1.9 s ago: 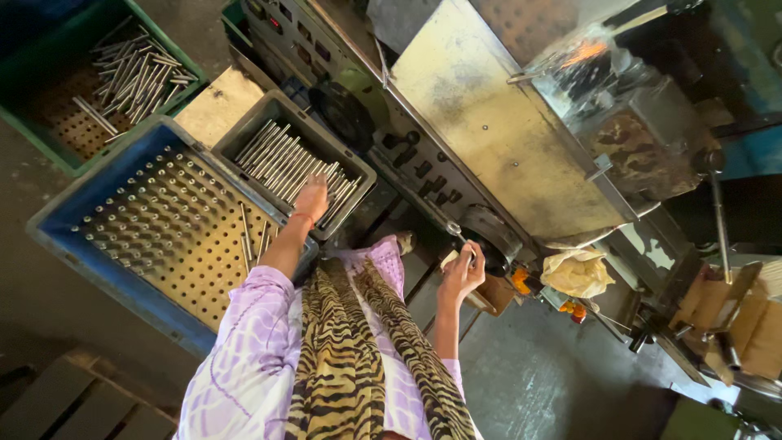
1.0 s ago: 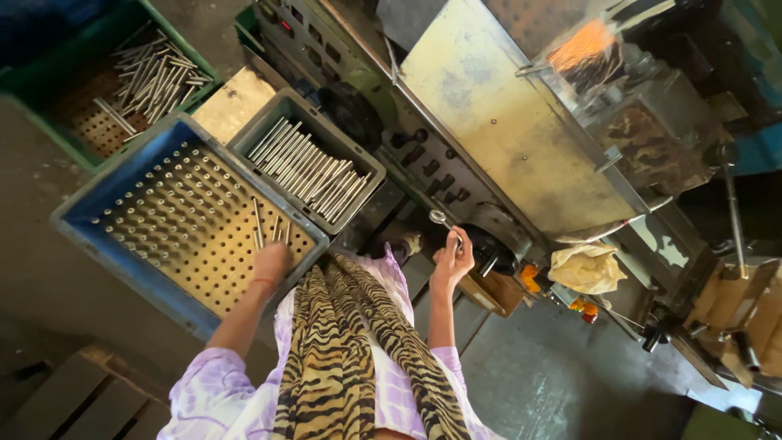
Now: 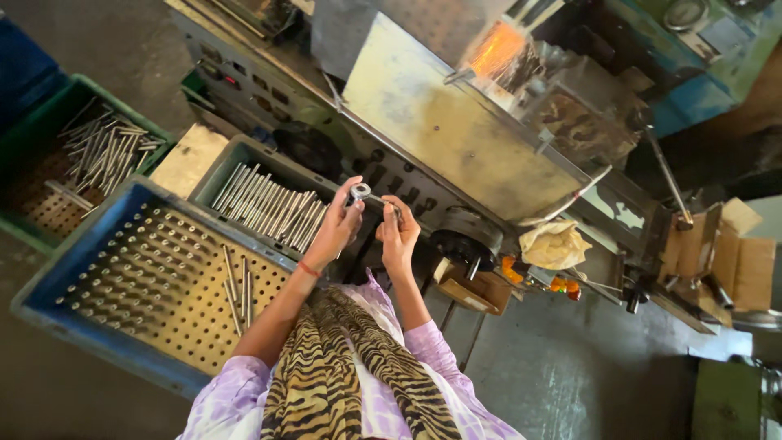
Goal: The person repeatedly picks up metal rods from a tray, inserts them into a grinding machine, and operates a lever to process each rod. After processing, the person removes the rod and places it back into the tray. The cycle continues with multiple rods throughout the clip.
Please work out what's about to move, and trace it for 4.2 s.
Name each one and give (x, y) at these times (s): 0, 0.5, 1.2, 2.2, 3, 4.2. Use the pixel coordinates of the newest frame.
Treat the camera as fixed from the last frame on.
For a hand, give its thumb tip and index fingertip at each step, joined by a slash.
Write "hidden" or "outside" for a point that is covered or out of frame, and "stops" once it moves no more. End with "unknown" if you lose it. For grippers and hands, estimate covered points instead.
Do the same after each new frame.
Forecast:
ring-shaped metal driving clamp with screw: (369, 196) (387, 228) (418, 213) (454, 194) (539, 70) (522, 9)
steel rod: (351, 203) (370, 230) (402, 217) (439, 197) (528, 99) (539, 32)
left hand: (360, 208)/(359, 183) (384, 238)/(388, 217) (425, 221)/(419, 209) (461, 199)/(458, 189) (562, 65)/(551, 71) (545, 12)/(531, 4)
right hand: (389, 207)/(384, 200) (406, 221)/(391, 233) (435, 231)/(439, 224) (471, 230)/(483, 237) (651, 156)/(652, 163) (691, 193)/(678, 209)

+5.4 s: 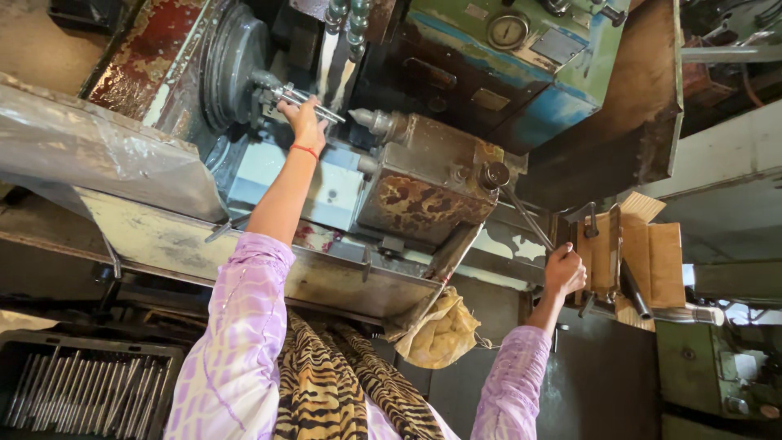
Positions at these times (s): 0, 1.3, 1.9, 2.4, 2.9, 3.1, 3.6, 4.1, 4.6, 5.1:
ring-shaped metal driving clamp with screw: (285, 92) (268, 104) hidden hidden hidden hidden hidden hidden hidden hidden
ring-shaped metal driving clamp with screw: (274, 108) (238, 226) (116, 367) (79, 416) (76, 439) (39, 437) (98, 379) (282, 403) (252, 407) (246, 405)
steel rod: (297, 119) (229, 237) (103, 372) (61, 428) outside outside (67, 408) (117, 395) hidden hidden
left hand: (316, 87)/(290, 79) (257, 233)/(258, 239) (132, 339)/(119, 371) (90, 391)/(80, 424) (95, 430)/outside (41, 404)/(48, 437) (81, 389)/(78, 387) (141, 382)/(139, 364) (164, 365)/(162, 367) (158, 395)/(158, 364)
right hand: (571, 236)/(564, 251) (451, 351)/(445, 346) (157, 350)/(154, 368) (122, 394)/(114, 400) (111, 401)/(109, 410) (69, 417)/(61, 413) (132, 382)/(130, 371) (296, 411)/(299, 402) (264, 413)/(268, 403) (260, 411)/(264, 400)

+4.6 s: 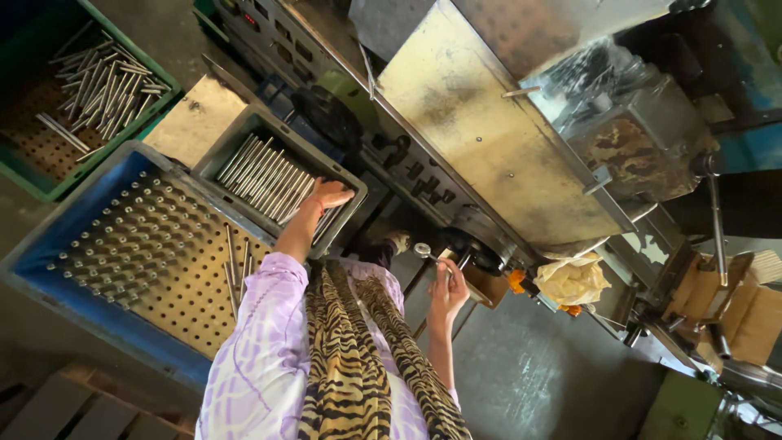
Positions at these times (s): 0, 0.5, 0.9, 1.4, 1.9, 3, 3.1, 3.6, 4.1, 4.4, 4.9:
ring-shaped metal driving clamp with screw: (429, 254) (424, 251) (429, 253) (417, 250) (416, 251) (409, 251) (413, 253) (399, 239) (396, 242) (395, 232) (418, 216)
steel rod: hidden hidden hidden hidden (246, 289) hidden hidden (251, 278) (254, 244) (310, 236) (396, 240)
left hand: (365, 190)/(352, 193) (347, 212)/(350, 189) (325, 223)/(281, 171) (297, 196)/(281, 159) (278, 204)/(273, 197) (286, 157)/(285, 155) (296, 156)/(295, 144) (260, 263)/(257, 264) (255, 231)/(254, 229) (329, 216)/(326, 201) (411, 225)/(412, 203)
right hand: (441, 262)/(440, 257) (437, 259)/(438, 254) (439, 260)/(439, 255) (427, 257)/(428, 252) (425, 259)/(428, 254) (418, 263)/(420, 258) (422, 263)/(424, 258) (405, 243)/(408, 237) (404, 247)/(405, 240) (407, 241)/(409, 233) (429, 234)/(432, 225)

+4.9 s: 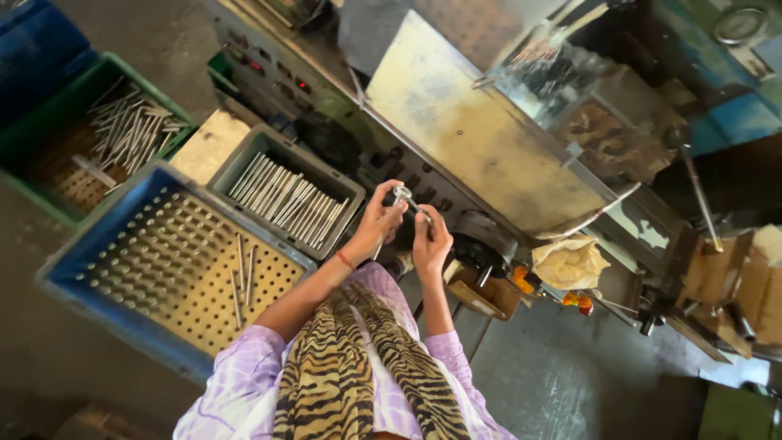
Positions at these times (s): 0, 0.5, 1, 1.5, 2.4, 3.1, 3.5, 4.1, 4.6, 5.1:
ring-shaped metal driving clamp with screw: hidden hidden hidden hidden (538, 9) (530, 20) (527, 10) (529, 9) (546, 1) (523, 70)
ring-shaped metal driving clamp with screw: (409, 199) (420, 223) (450, 188) (511, 174) (546, 31) (542, 14) (540, 11) (541, 7) (554, 2) outside
steel rod: hidden hidden hidden hidden (555, 27) (533, 37) (537, 31) (540, 29) (551, 26) (496, 79)
steel rod: (390, 218) (403, 222) (413, 205) (497, 172) (543, 58) (543, 42) (547, 32) stops
left hand: (403, 205)/(402, 187) (422, 234)/(424, 213) (457, 190)/(449, 189) (525, 179)/(516, 172) (569, 20)/(554, 11) (561, 19)/(544, 11) (559, 13)/(537, 3) (562, 7)/outside outside (521, 85)/(510, 93)
right hand: (420, 213)/(423, 207) (441, 220)/(430, 228) (459, 201)/(464, 203) (518, 195)/(513, 194) (718, 215)/(703, 234) (722, 223)/(704, 238) (721, 224)/(702, 240) (711, 230)/(697, 244) (660, 284)/(646, 290) (584, 301)/(578, 293)

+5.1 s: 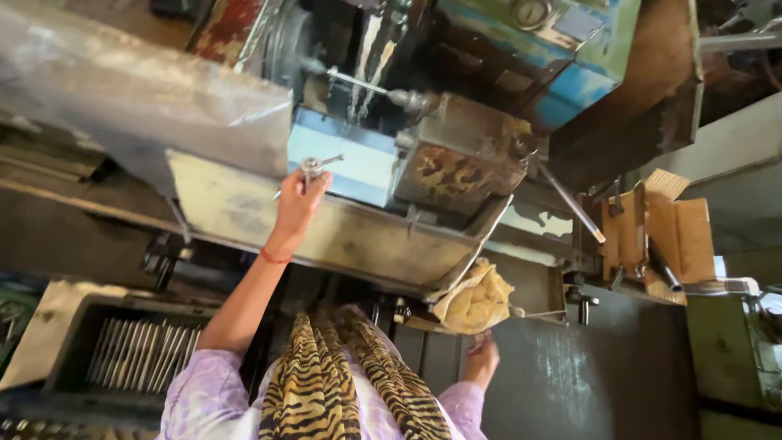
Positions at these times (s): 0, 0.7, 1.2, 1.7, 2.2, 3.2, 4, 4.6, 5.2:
ring-shaped metal driving clamp with screw: (316, 165) (149, 346) (87, 407) (106, 384) (134, 353) (149, 369) (308, 320) (326, 343) (314, 344)
steel rod: (297, 180) (167, 376) (117, 430) (126, 412) (135, 368) (150, 367) (101, 362) hidden hidden
left hand: (325, 176)/(319, 188) (168, 345)/(166, 354) (109, 396)/(111, 401) (126, 381)/(128, 383) (155, 345)/(146, 353) (161, 337)/(163, 362) (147, 345)/(92, 329) (99, 345)/(90, 330) (79, 351)/(81, 339)
right hand: (507, 329)/(501, 320) outside outside outside (181, 374)/(176, 366) (166, 352)/(166, 343) (328, 324)/(334, 316) (345, 348)/(347, 342) (331, 348)/(334, 340)

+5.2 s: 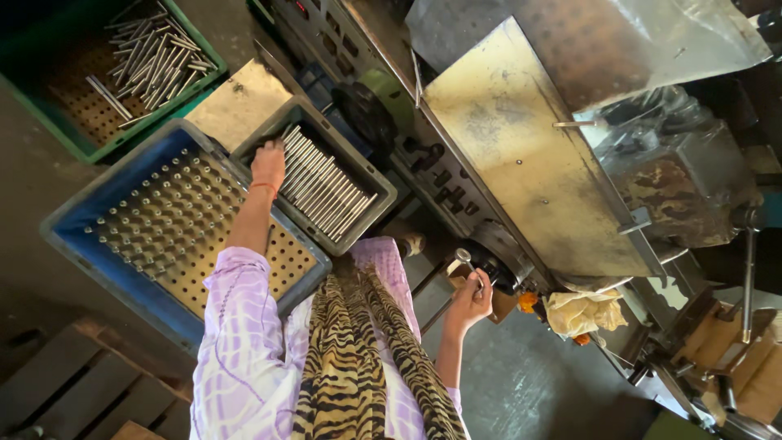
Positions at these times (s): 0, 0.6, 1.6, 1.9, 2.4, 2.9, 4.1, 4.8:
ring-shaped metal driving clamp with screw: (467, 262) (466, 265) (464, 269) (462, 274) (462, 266) (460, 254) (442, 250) (468, 269)
steel rod: hidden hidden hidden hidden hidden hidden (380, 249) (478, 308)
left hand: (282, 141)/(285, 131) (307, 142)/(309, 133) (366, 203)/(378, 186) (365, 184)/(373, 170) (331, 157)/(327, 157) (352, 164)/(354, 158) (364, 221)/(365, 202) (470, 284)/(476, 266)
right hand: (474, 273)/(476, 268) (472, 276)/(476, 271) (468, 280)/(472, 274) (469, 284)/(471, 279) (466, 281)/(470, 276) (464, 267)/(467, 262) (449, 263)/(452, 255) (490, 280)/(474, 271)

